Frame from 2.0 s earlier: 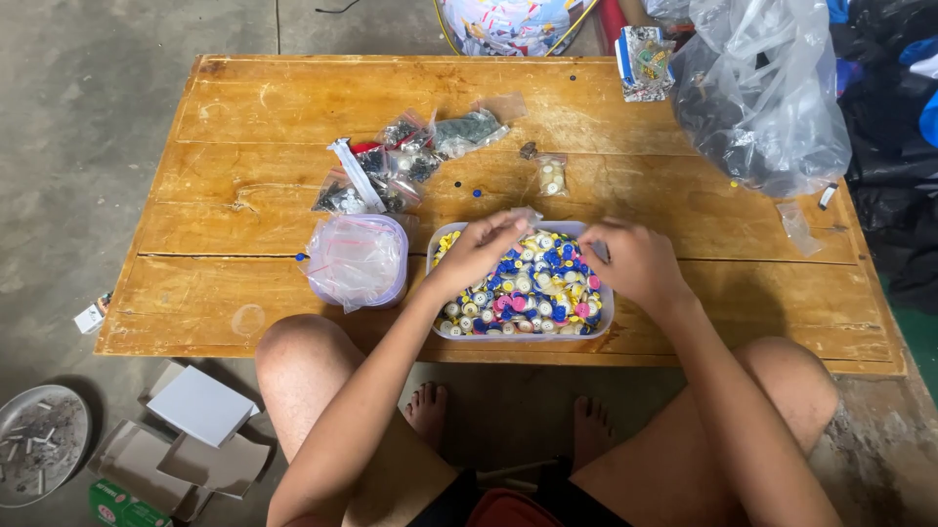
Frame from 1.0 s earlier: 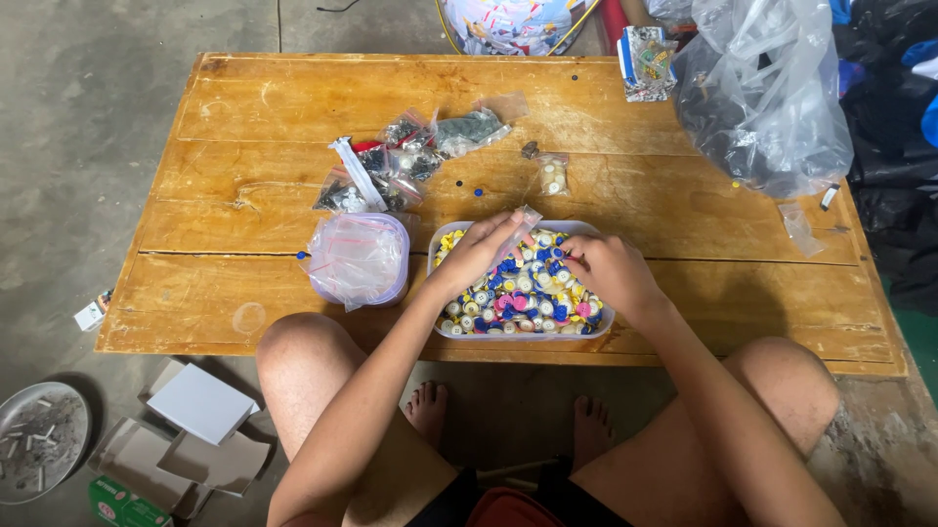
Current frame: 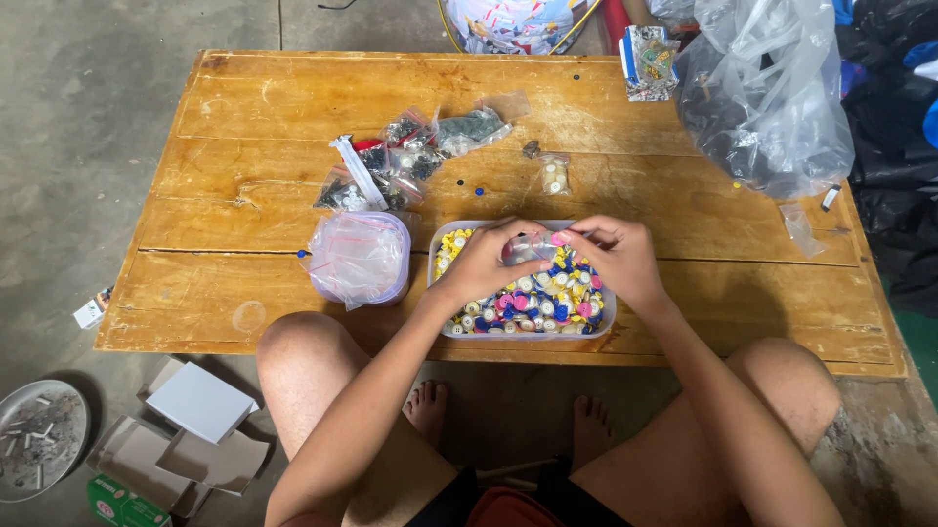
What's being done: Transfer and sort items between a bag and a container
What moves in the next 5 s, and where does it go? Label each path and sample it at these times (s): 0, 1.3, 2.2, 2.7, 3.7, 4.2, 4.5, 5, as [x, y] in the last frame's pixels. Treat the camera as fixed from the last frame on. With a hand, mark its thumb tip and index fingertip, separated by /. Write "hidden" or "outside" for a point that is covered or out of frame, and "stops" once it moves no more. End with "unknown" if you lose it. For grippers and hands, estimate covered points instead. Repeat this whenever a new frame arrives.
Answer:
small clear zip bag: [528, 249] [490, 211] [497, 216] [501, 216] [528, 243] [527, 250] [534, 245] [501, 200]
pink button: [520, 303] [520, 303] [520, 303] [519, 299] [570, 227] hidden hidden hidden
left hand: [546, 264]/[548, 231] [470, 177]/[515, 193] [478, 180]/[513, 198] [491, 190]/[519, 202] [545, 261]/[544, 216] [547, 272]/[551, 227] [545, 264]/[548, 219] [506, 208]/[499, 196]
right hand: [565, 237]/[566, 233] [564, 267]/[553, 260] [538, 280]/[524, 263] [521, 308]/[515, 292] [565, 240]/[568, 220] [539, 259]/[547, 232] [552, 246]/[558, 223] [576, 319]/[583, 305]

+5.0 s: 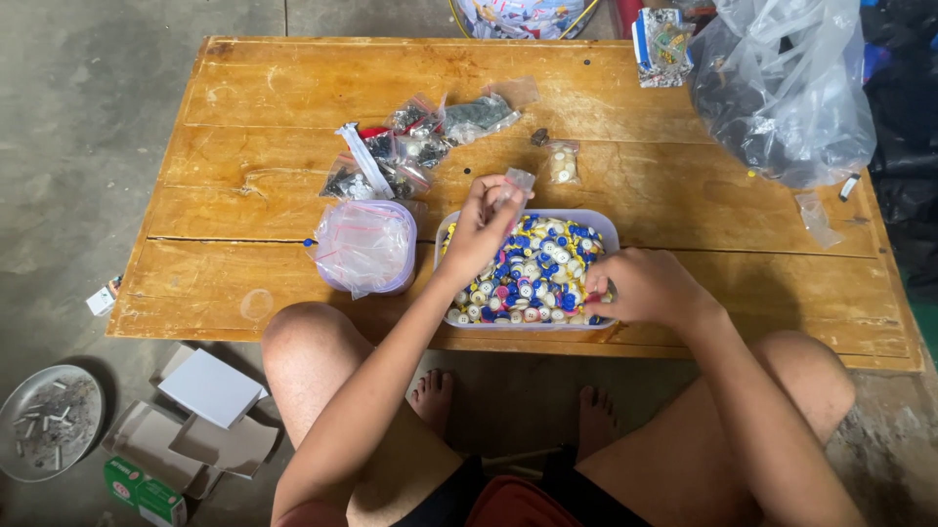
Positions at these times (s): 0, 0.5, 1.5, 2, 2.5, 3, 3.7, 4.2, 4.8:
small clear zip bag: [513, 187] [511, 195] [541, 179] [583, 188] [562, 192] [487, 175] [507, 178] [519, 181] [539, 191]
pink button: [594, 297] [596, 282] [591, 265] [631, 167] hidden hidden hidden hidden hidden
pink button: hidden hidden hidden hidden hidden hidden [514, 243] [514, 271] [559, 228]
left hand: [518, 196]/[511, 183] [499, 190]/[516, 185] [529, 176]/[543, 175] [592, 204]/[593, 174] [579, 200]/[573, 175] [461, 155]/[495, 165] [489, 166]/[513, 175] [504, 174]/[523, 180] [525, 186]/[541, 190]
right hand: [588, 310]/[596, 296] [600, 285]/[597, 276] [599, 268]/[600, 269] [630, 173]/[636, 153] [612, 189]/[591, 160] [505, 288]/[489, 270] [541, 264]/[521, 262] [517, 275]/[513, 268] [570, 235]/[561, 232]

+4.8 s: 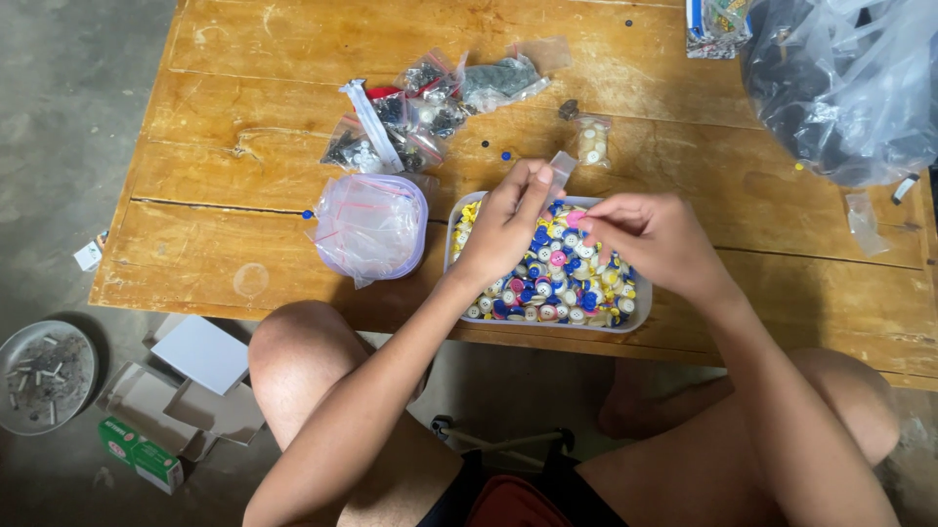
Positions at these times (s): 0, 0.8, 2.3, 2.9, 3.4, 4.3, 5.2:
small clear zip bag: [557, 177] [573, 210] [550, 165] [544, 169] [551, 170] [582, 206] [568, 184]
pink button: [576, 220] [600, 200] hidden hidden hidden hidden hidden
left hand: [542, 171]/[558, 175] [588, 210]/[596, 190] [542, 159]/[549, 148] [542, 160]/[548, 153] [548, 167]/[553, 155] [594, 208]/[603, 188] [558, 168]/[581, 155]
right hand: [588, 229]/[577, 225] [618, 196]/[607, 193] [525, 298]/[527, 297] [531, 289]/[523, 290] [532, 287]/[526, 292] [623, 202]/[604, 176] [657, 170]/[659, 159]

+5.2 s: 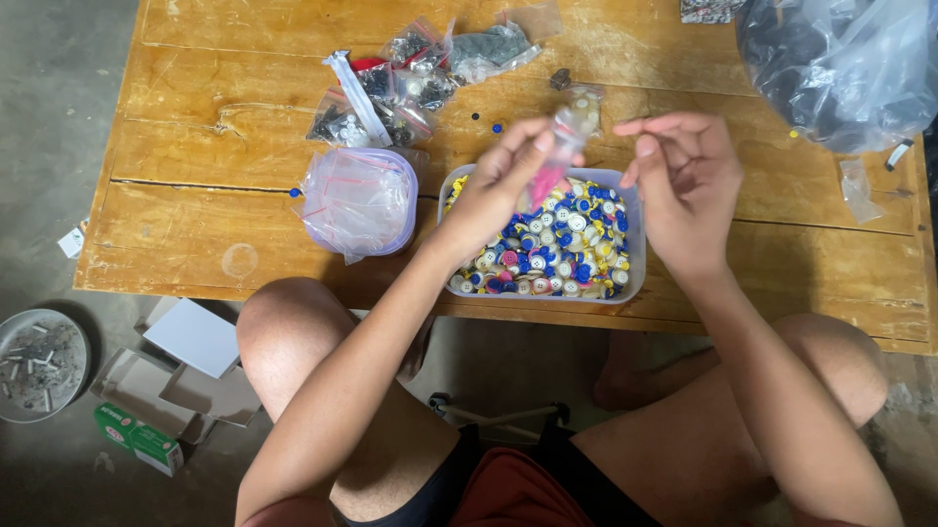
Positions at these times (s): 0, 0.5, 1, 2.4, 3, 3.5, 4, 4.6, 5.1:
small clear zip bag: [557, 154] [505, 128] [499, 141] [569, 179] [569, 197] [586, 166] [593, 171] [522, 140] [530, 146]
pink button: [509, 259] [511, 260] hidden [618, 152] hidden hidden hidden hidden hidden
left hand: [547, 136]/[571, 123] [523, 129]/[514, 89] [521, 120]/[520, 111] [573, 159]/[593, 158] [575, 166]/[599, 173] [587, 203]/[581, 175] [591, 211]/[583, 130] [550, 143]/[506, 121] [560, 143]/[542, 112]
right hand: [648, 137]/[650, 125] [511, 276]/[511, 256] [514, 266]/[499, 266] [620, 157]/[632, 143] [608, 184]/[605, 157] [626, 159]/[634, 151] [614, 173]/[614, 164] [546, 264]/[532, 266] [575, 241]/[574, 226]

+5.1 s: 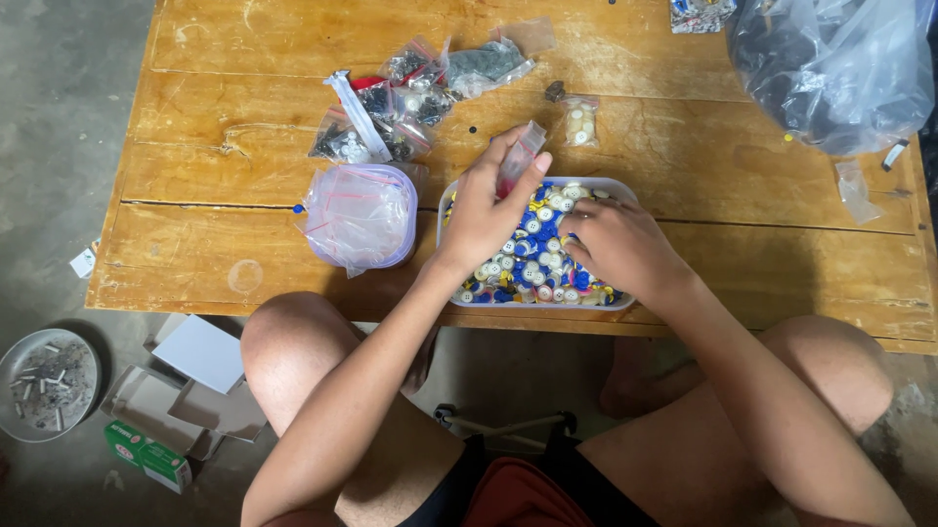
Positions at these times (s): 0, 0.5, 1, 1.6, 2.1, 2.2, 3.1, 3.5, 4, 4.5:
small clear zip bag: [519, 158] [524, 160] [532, 165] [536, 169] [537, 170] [536, 170] [551, 204] [551, 202] [555, 206] [513, 156]
pink button: hidden hidden hidden hidden hidden [558, 245] [596, 198] [617, 173] [580, 180] hidden
left hand: [546, 154]/[530, 125] [541, 152]/[538, 129] [546, 157]/[547, 137] [552, 163]/[552, 147] [553, 163]/[556, 147] [552, 163]/[555, 147] [567, 227]/[566, 177] [571, 224]/[564, 178] [588, 210]/[590, 181] [509, 127]/[531, 131]
right hand: [570, 248]/[568, 233] [580, 239]/[570, 234] [552, 251]/[544, 251] [550, 289]/[555, 291] [553, 245]/[569, 254] [557, 249]/[574, 260] [579, 186]/[591, 207] [622, 178]/[597, 171] [590, 176]/[581, 158] [539, 274]/[523, 284]

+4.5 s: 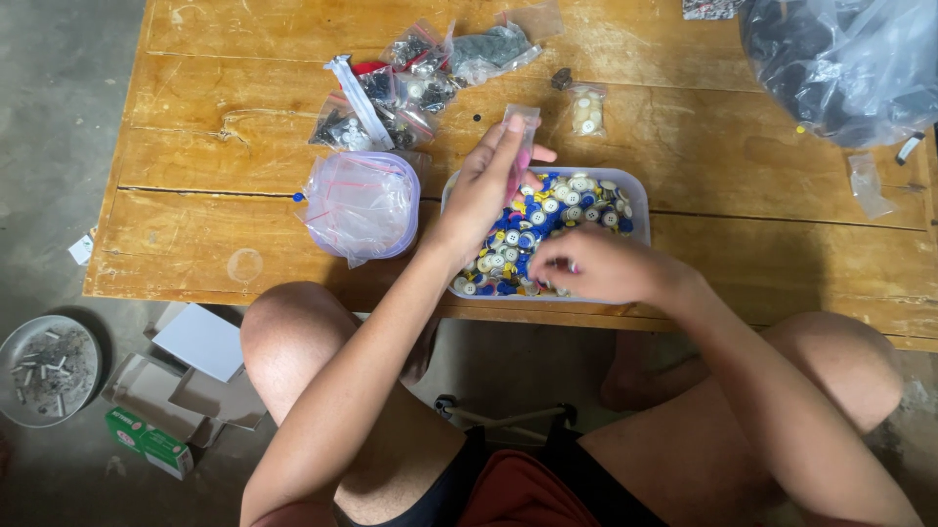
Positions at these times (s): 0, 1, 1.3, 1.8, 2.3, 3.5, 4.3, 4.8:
small clear zip bag: [519, 148] [531, 155] [543, 164] [555, 172] [562, 194] [509, 166] [515, 171] [520, 173]
pink button: hidden [543, 243] [566, 213] [576, 190] hidden hidden hidden hidden
pink button: hidden hidden hidden hidden hidden [580, 266] [602, 259] [591, 268]
left hand: [516, 118]/[538, 122] [524, 130]/[543, 138] [530, 131]/[559, 147] [550, 142]/[578, 154] [571, 162]/[599, 166] [523, 126]/[537, 130] [517, 124]/[535, 128] [528, 131]/[540, 132]
right hand: [543, 269]/[527, 280] [551, 236]/[535, 234] [574, 205]/[559, 206] [596, 184]/[579, 178] [604, 160]/[580, 161] [603, 257]/[603, 234] [595, 262]/[577, 260] [586, 268]/[584, 274]

